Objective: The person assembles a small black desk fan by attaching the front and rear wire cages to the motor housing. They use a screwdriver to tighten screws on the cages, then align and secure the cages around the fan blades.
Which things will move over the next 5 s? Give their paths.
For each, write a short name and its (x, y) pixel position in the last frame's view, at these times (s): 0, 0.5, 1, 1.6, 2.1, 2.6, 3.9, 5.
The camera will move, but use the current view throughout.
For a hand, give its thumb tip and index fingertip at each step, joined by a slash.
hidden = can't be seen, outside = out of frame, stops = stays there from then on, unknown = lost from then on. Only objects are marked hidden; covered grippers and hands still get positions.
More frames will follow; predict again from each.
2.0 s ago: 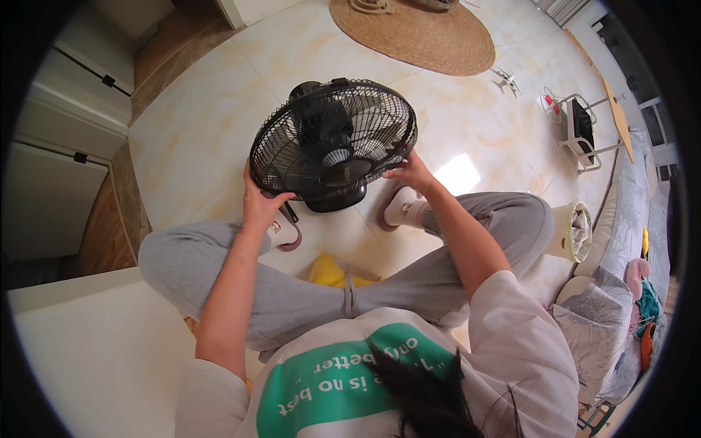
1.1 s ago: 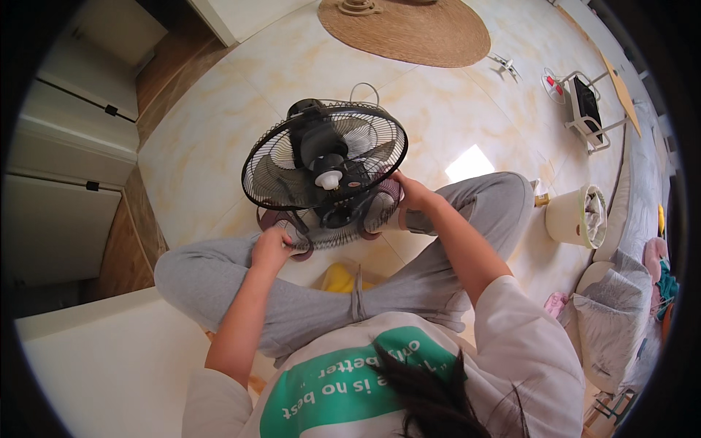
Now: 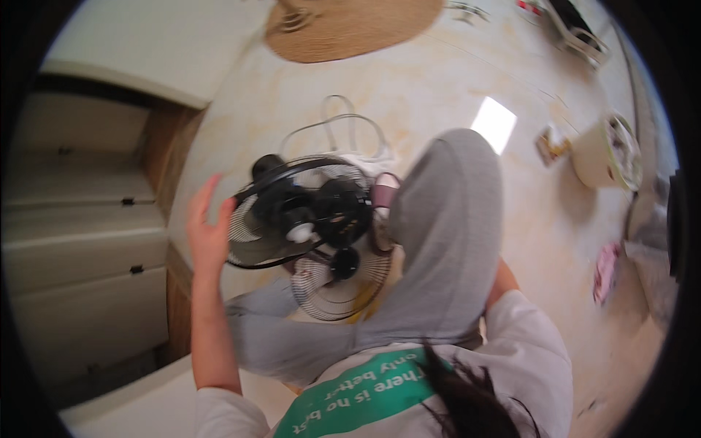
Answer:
yellow and black screwdriver: hidden (557, 91) (321, 171) (319, 180) (314, 174) (308, 175) (301, 214) (298, 214)
left hand: (228, 198)/(216, 177) (244, 212)/(245, 197) (256, 219)/(254, 204) (253, 220)/(254, 203) (252, 209)/(251, 195) (251, 210)/(250, 198) (237, 245)/(242, 228) (238, 240)/(243, 221)
right hand: (471, 205)/(475, 203) (598, 120)/(590, 97) (355, 138)/(357, 132) (345, 154)/(350, 158) (340, 176)/(315, 154) (332, 173)/(325, 160) (340, 218)/(315, 192) (330, 219)/(305, 198)

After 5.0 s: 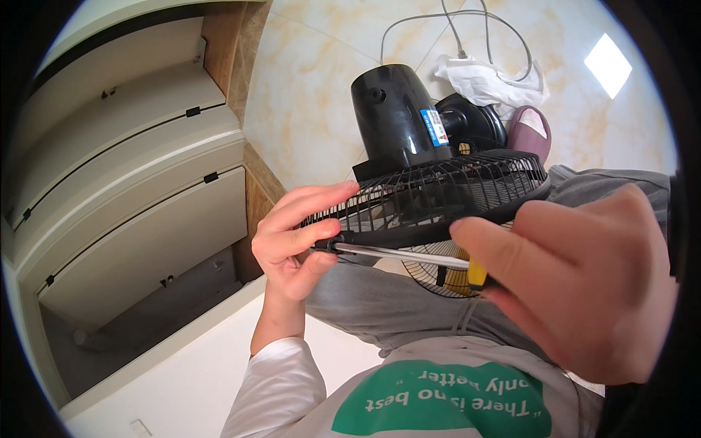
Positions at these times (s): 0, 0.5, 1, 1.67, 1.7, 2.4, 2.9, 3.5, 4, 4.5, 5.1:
black desk fan with rear cage: (416, 175) (412, 177) (411, 176) (408, 175) (408, 176) (410, 176) (408, 178) (406, 176) (408, 175) (406, 173) (402, 169)
yellow and black screwdriver: (460, 265) (472, 237) (483, 231) (482, 235) (482, 229) (492, 263) (492, 224) (485, 230) (493, 219) (481, 206) (484, 227)
left hand: (341, 263)/(348, 221) (350, 260)/(352, 221) (357, 257)/(357, 222) (361, 255)/(358, 219) (361, 254)/(357, 218) (362, 254)/(361, 218) (370, 250)/(364, 214) (365, 245)/(358, 213) (366, 248)/(362, 219) (358, 242)/(357, 210) (351, 237)/(352, 208)
right hand: (510, 296)/(482, 243) (526, 255)/(504, 200) (513, 269)/(536, 222) (511, 258)/(525, 216) (513, 253)/(521, 211) (512, 296)/(491, 251) (499, 235)/(535, 195) (552, 217)/(499, 196) (529, 245)/(555, 198) (519, 224)/(542, 163) (565, 248)/(532, 215)

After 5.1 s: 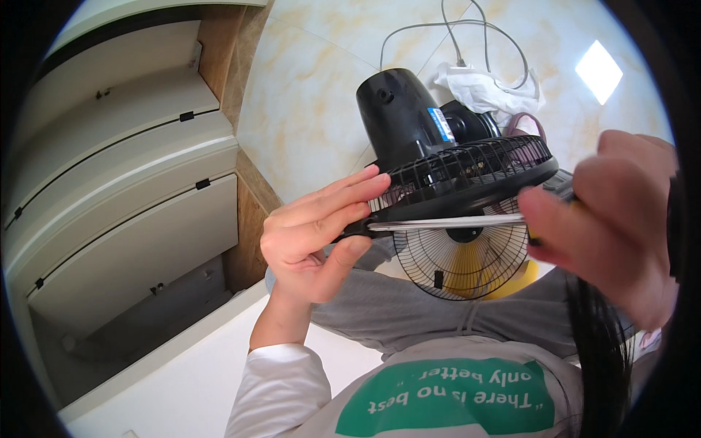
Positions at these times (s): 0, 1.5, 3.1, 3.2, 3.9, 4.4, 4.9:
black desk fan with rear cage: (419, 168) (427, 178) (391, 166) (390, 166) (370, 167) (397, 187) (423, 167)
yellow and black screwdriver: (504, 220) (526, 226) (408, 247) (401, 249) (426, 201) (463, 130) (523, 246)
left hand: (368, 236)/(370, 206) (388, 247)/(391, 224) (385, 220)/(372, 188) (385, 220)/(371, 188) (401, 224)/(384, 194) (362, 220)/(354, 215) (337, 240)/(334, 233)
right hand: (575, 237)/(551, 204) (529, 214)/(543, 210) (457, 229)/(406, 193) (451, 227)/(395, 195) (443, 211)/(428, 189) (521, 203)/(485, 129) (575, 281)/(579, 219)

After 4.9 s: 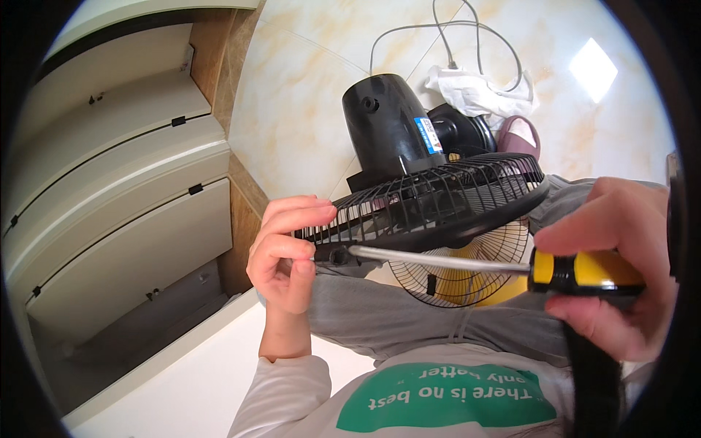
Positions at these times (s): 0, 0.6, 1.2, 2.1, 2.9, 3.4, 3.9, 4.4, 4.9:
black desk fan with rear cage: (405, 181) (413, 184) (413, 183) (411, 185) (411, 186) (402, 188) (394, 194) (377, 200) (385, 198)
yellow and black screwdriver: (509, 268) (486, 289) (475, 294) (474, 298) (476, 293) (495, 253) (501, 229) (508, 208) (513, 218)
left hand: (314, 259)/(312, 250) (337, 289)/(332, 252) (333, 288)/(330, 253) (335, 290)/(330, 253) (344, 290)/(336, 253) (357, 280)/(346, 246) (372, 259)/(362, 229) (345, 233)/(341, 233) (360, 236)/(354, 220)
right hand: (564, 305)/(572, 241) (541, 317)/(533, 262) (531, 327)/(521, 271) (526, 330)/(521, 277) (529, 329)/(519, 291) (568, 205)/(550, 204) (540, 243)/(552, 226) (547, 242)/(550, 199) (559, 256)/(561, 214)

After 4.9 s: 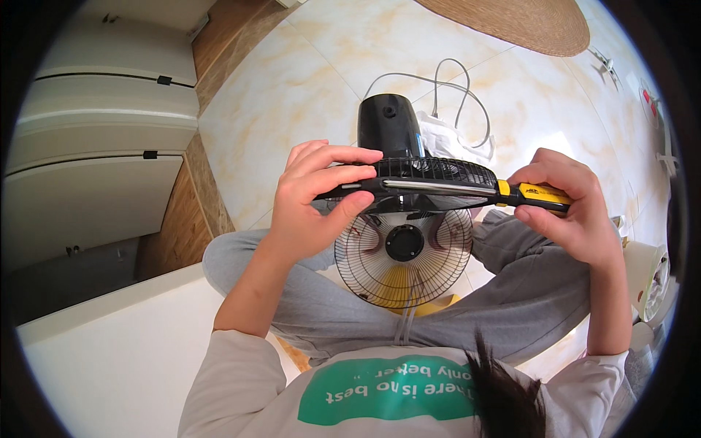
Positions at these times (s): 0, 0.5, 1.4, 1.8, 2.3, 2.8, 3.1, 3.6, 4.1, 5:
black desk fan with rear cage: (396, 168) (401, 168) (413, 174) (413, 168) (411, 166) (406, 168) (400, 168) (383, 175) stops
yellow and black screwdriver: (486, 192) (482, 193) (479, 211) (458, 251) (474, 210) (477, 217) (478, 197) (494, 200) (491, 200) (480, 201)
left hand: (364, 196)/(368, 178) (364, 200)/(369, 178) (353, 222)/(348, 191) (352, 223)/(345, 201) (354, 222)/(351, 190) (359, 221)/(358, 190) (367, 211)/(370, 181) (389, 210)/(384, 180) (387, 209)/(387, 180) (372, 200)/(377, 176)
right hand: (517, 215)/(516, 191) (507, 213)/(516, 193) (504, 247)/(492, 206) (510, 290)/(499, 226) (511, 251)/(507, 187) (488, 211)/(492, 231) (508, 214)/(509, 173) (510, 225)/(521, 193) (518, 202)/(514, 207) (504, 227)/(489, 204)

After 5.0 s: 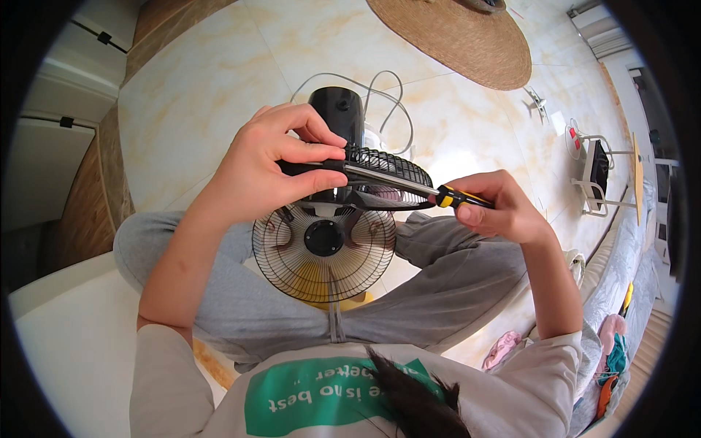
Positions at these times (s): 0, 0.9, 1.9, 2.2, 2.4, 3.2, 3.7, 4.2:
yellow and black screwdriver: (429, 192) (441, 186) (430, 186) (431, 199) (431, 178) (443, 184) (431, 198) (435, 190)
left hand: (325, 180)/(336, 155) (342, 188)/(346, 162) (333, 175)/(340, 154) (332, 183)/(344, 161) (329, 181)/(340, 158) (335, 177)/(344, 157) (334, 187)/(346, 165) (332, 174)/(343, 155)
right hand: (453, 214)/(435, 196) (461, 205)/(445, 175) (446, 196)/(451, 165) (452, 210)/(440, 216) (450, 199)/(439, 174) (464, 199)/(461, 164) (452, 207)/(431, 206) (457, 223)/(450, 168)

